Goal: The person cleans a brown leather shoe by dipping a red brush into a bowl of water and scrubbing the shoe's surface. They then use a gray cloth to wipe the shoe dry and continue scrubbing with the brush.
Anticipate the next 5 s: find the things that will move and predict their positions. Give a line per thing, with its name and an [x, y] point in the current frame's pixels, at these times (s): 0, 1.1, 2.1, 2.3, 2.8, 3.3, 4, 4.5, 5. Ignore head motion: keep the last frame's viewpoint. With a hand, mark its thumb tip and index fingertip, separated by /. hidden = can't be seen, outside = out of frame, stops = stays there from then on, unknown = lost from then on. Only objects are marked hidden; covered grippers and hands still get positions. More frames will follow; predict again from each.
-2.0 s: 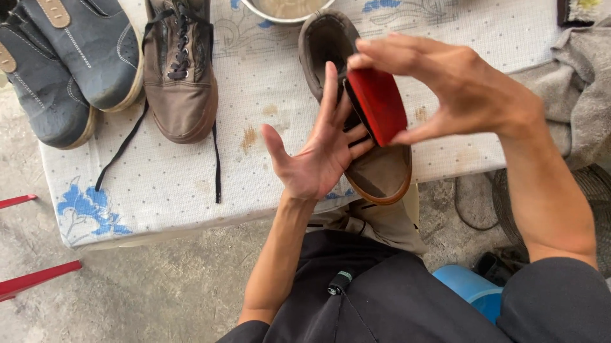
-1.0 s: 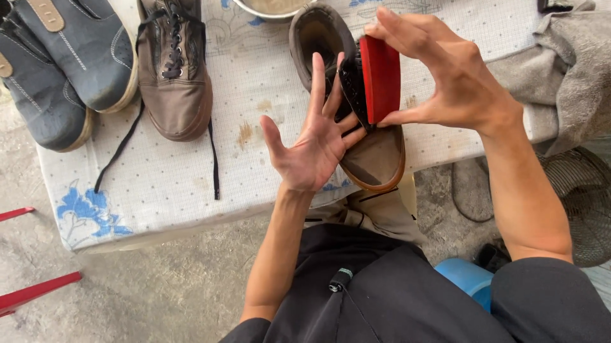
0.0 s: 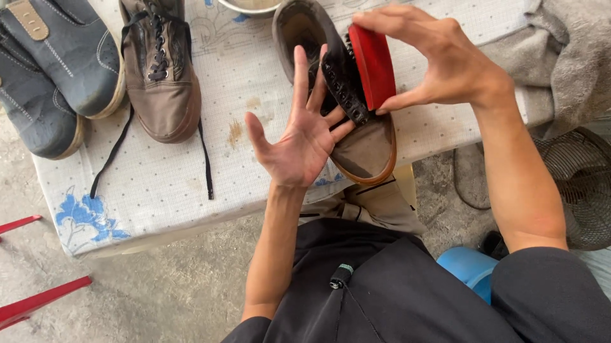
red brush with black bristles: [371, 67] [390, 71] [410, 89] [390, 103] [387, 104] [392, 115] [413, 92] [404, 87] [378, 58]
right hand: [376, 114]/[358, 20] [375, 113]/[383, 29] [372, 106]/[411, 80] [357, 125]/[393, 87] [353, 128]/[389, 88] [359, 140]/[384, 95] [381, 112]/[414, 67] [380, 119]/[400, 67] [363, 104]/[368, 53]

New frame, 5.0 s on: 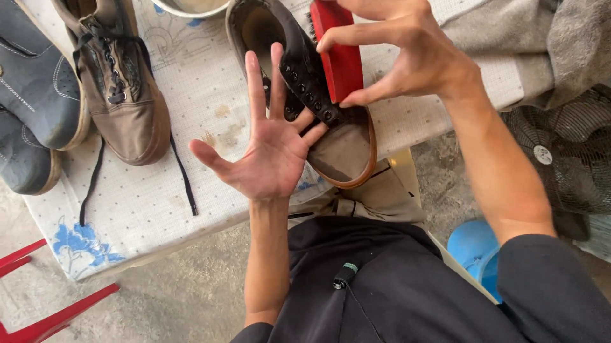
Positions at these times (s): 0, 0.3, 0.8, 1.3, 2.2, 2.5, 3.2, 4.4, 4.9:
red brush with black bristles: [338, 51] [328, 39] [342, 40] [378, 94] [371, 80] [378, 73] [368, 92] [395, 58] [394, 33]
left hand: [190, 144]/[253, 54] [190, 143]/[252, 52] [192, 142]/[253, 52] [243, 130]/[244, 37] [191, 130]/[249, 45] [193, 132]/[250, 44] [190, 136]/[249, 45] [178, 142]/[252, 50] [177, 142]/[246, 51]
right hand: [330, 103]/[325, 48] [334, 88]/[308, 38] [343, 89]/[325, 40] [367, 137]/[366, 67] [336, 109]/[368, 65] [342, 96]/[382, 55] [338, 123]/[369, 80] [394, 106]/[403, 37] [395, 67]/[409, 14]

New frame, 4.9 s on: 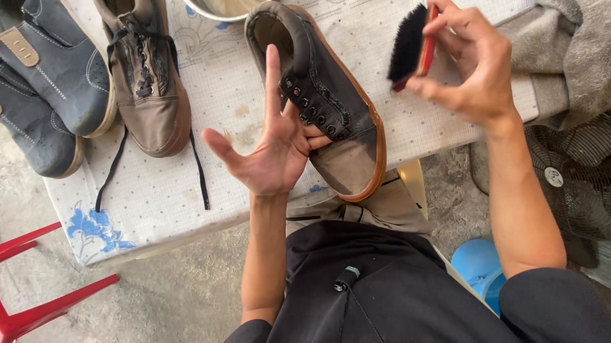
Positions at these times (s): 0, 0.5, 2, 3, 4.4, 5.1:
brown sneaker without laces: [321, 101] [326, 99] [318, 104] [336, 112] [340, 104] [344, 109]
red brush with black bristles: [413, 47] [418, 69] [418, 69] [418, 69] [418, 69] hidden
gray cloth: [552, 55] [552, 55] [340, 81] [516, 80] [421, 100] [411, 115]
left hand: [201, 136]/[271, 55] [221, 130]/[288, 53] [238, 110]/[305, 59] [253, 127]/[313, 51] [307, 117]/[317, 45] [254, 104]/[305, 38]
right hand: [412, 79]/[430, 29] [518, 62]/outside [334, 105]/[313, 93] [583, 66]/[595, 1] [441, 95]/[422, 72] [407, 148]/[378, 147]

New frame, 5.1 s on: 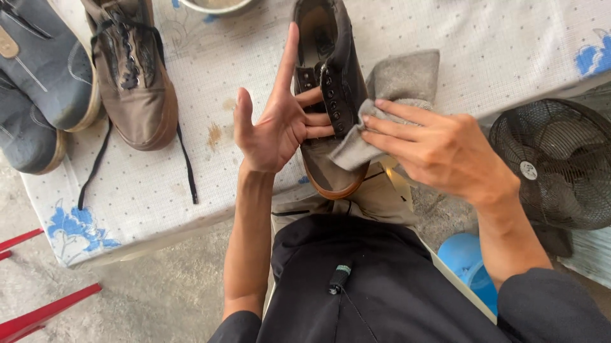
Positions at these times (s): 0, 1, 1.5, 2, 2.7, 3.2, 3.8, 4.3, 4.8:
gray cloth: [393, 105] [386, 80] [393, 95] [392, 89] [391, 83] [388, 90] [382, 60] [400, 101] [387, 94]
left hand: [243, 89]/[292, 30] [236, 109]/[282, 37] [242, 105]/[300, 37] [236, 109]/[294, 37] [328, 89]/[337, 55] [325, 82]/[334, 59] [319, 80]/[333, 74] [324, 85]/[330, 63] [323, 78]/[335, 65]
right hand: [391, 137]/[364, 137] [352, 105]/[337, 93] [381, 82]/[365, 67] [349, 109]/[345, 99] [345, 77]/[346, 59] [351, 137]/[341, 128] [334, 83]/[328, 72] [383, 103]/[375, 88] [351, 132]/[338, 128]

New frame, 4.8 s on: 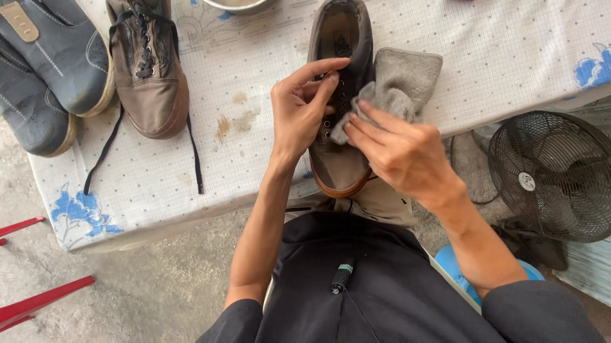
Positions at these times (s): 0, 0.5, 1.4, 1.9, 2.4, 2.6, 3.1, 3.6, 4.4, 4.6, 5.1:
gray cloth: [396, 93] [408, 90] [395, 113] [406, 102] [412, 99] [416, 108] [420, 100] [415, 89] [409, 95] [402, 90] [405, 90]
left hand: [335, 75]/[347, 63] [336, 75]/[341, 47] [334, 75]/[334, 49] [332, 74]/[329, 49] [329, 73]/[325, 47] [330, 74]/[325, 45] [328, 73]/[321, 45] [333, 76]/[325, 45] [333, 74]/[323, 43] [331, 76]/[319, 43] [335, 72]/[326, 38]
right hand: [360, 129]/[347, 124] [375, 103]/[366, 88] [367, 156]/[349, 153] [389, 135]/[365, 136] [388, 126]/[371, 126] [390, 140]/[379, 141] [392, 131]/[372, 129] [362, 89]/[362, 77] [381, 99]/[378, 87] [357, 108]/[353, 102] [363, 110]/[361, 102]

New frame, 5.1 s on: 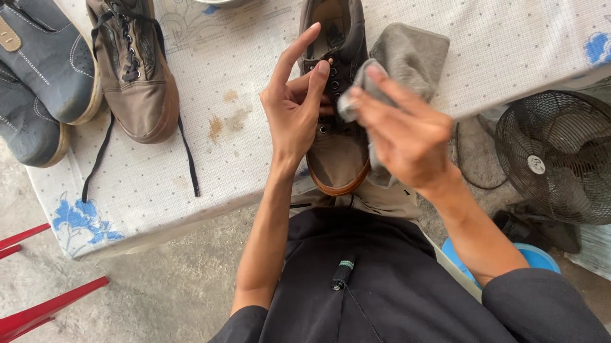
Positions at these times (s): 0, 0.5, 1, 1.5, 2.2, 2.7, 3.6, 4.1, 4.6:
brown sneaker without laces: [335, 94] [336, 91] [335, 91] [332, 91] [338, 88] [335, 88] [338, 89] [326, 84] [317, 68]
gray cloth: [399, 80] [399, 88] [388, 94] [383, 95] [404, 97] [393, 77] [410, 129] [535, 27] [548, 22]
left hand: [324, 65]/[313, 29] [324, 61]/[296, 14] [325, 59]/[289, 13] [323, 62]/[291, 16] [323, 64]/[305, 19] [338, 61]/[307, 1] [321, 57]/[294, 8] [298, 39]/outside [323, 32]/outside
right hand: [356, 103]/[353, 96] [367, 121]/[357, 117] [347, 147]/[343, 144] [342, 133]/[332, 138] [411, 62]/[408, 51] [357, 54]/[359, 31] [411, 112]/[396, 110] outside outside

